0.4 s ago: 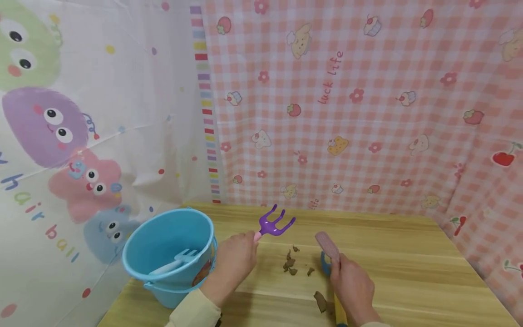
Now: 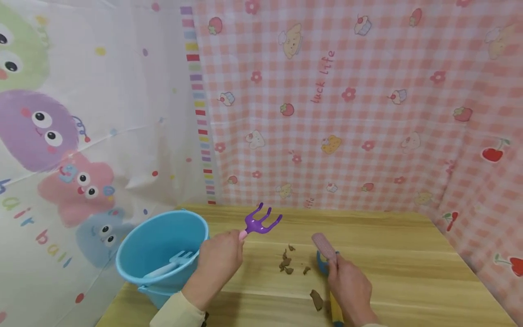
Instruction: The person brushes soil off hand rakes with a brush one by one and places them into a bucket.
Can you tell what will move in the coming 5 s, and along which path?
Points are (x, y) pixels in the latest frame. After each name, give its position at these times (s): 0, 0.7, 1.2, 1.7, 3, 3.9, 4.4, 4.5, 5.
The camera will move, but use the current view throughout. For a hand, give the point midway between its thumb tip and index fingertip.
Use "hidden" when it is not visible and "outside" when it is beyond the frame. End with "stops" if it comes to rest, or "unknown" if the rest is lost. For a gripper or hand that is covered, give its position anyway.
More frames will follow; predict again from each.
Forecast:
purple hand rake with pink handle: (246, 233) (208, 227) (176, 237) (156, 244) (160, 257) (163, 263) (167, 264) (168, 264) (158, 269)
pink brush: (329, 253) (332, 257) (334, 256) (336, 257) (343, 257) stops
left hand: (239, 239) (204, 225) (172, 232) (151, 241) (158, 253) (160, 254) (163, 252) (164, 249) (192, 228)
right hand: (327, 256) (330, 260) (333, 258) (335, 258) (342, 261) stops

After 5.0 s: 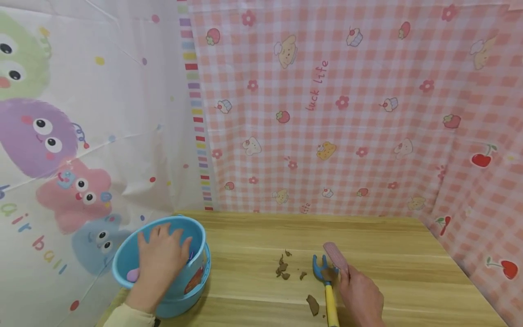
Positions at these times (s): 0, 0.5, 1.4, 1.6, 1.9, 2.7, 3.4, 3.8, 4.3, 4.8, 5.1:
blue hand rake with yellow handle: (328, 290) (328, 290) (328, 290) (328, 290) (328, 290) (328, 290) (328, 290) (329, 281) (330, 281) (333, 277) (327, 271)
pink brush: (341, 262) (342, 261) (359, 257) (362, 258) (368, 258) (384, 264) (385, 264) (384, 264) (385, 263) stops
left hand: (189, 233) (233, 241) (264, 262) (271, 267) (281, 271) (314, 287) (330, 292) (331, 294) (327, 289) (322, 278) (316, 276)
right hand: (339, 266) (341, 265) (357, 259) (360, 260) (365, 260) (379, 266) (380, 268) (380, 268) stops

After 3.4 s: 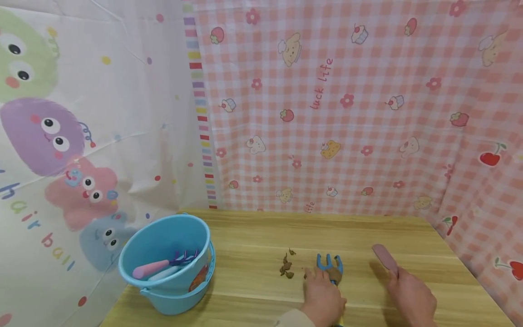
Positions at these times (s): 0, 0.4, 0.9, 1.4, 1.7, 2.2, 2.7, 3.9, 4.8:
blue hand rake with yellow handle: (332, 279) (333, 280) (335, 281) (337, 276) (331, 270) (303, 261) (281, 256) (269, 270) (275, 276)
pink brush: (391, 263) (389, 264) (390, 263) (397, 262) (394, 261) (382, 255) (364, 253) (303, 261) (301, 268)
left hand: (335, 291) (335, 293) (331, 288) (327, 277) (320, 275) (296, 265) (276, 260) (266, 274) (271, 281)
right hand: (385, 268) (385, 267) (386, 268) (391, 267) (389, 265) (378, 258) (362, 256) (303, 263) (303, 272)

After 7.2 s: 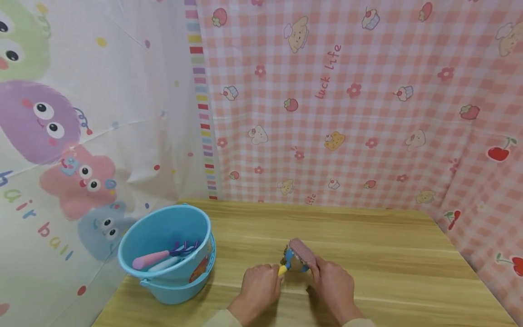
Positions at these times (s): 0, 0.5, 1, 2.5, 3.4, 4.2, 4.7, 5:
pink brush: (308, 257) (307, 258) (309, 258) (314, 257) (325, 253) (323, 252) (316, 257) (306, 261)
right hand: (308, 259) (309, 257) (309, 259) (315, 261) (321, 252) (319, 253) (312, 257) (306, 259)

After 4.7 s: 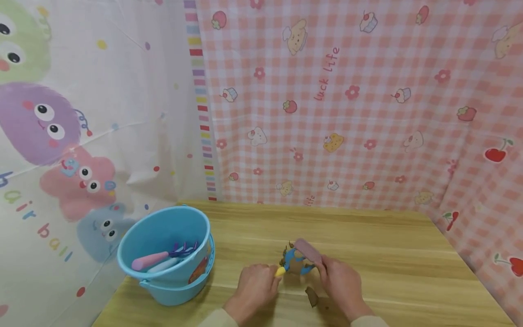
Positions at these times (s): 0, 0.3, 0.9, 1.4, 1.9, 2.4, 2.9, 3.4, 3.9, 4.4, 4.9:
pink brush: (315, 258) (305, 262) (310, 258) (305, 259) (307, 257) (321, 254) (314, 258) (305, 262) (307, 258) (309, 257) (314, 256)

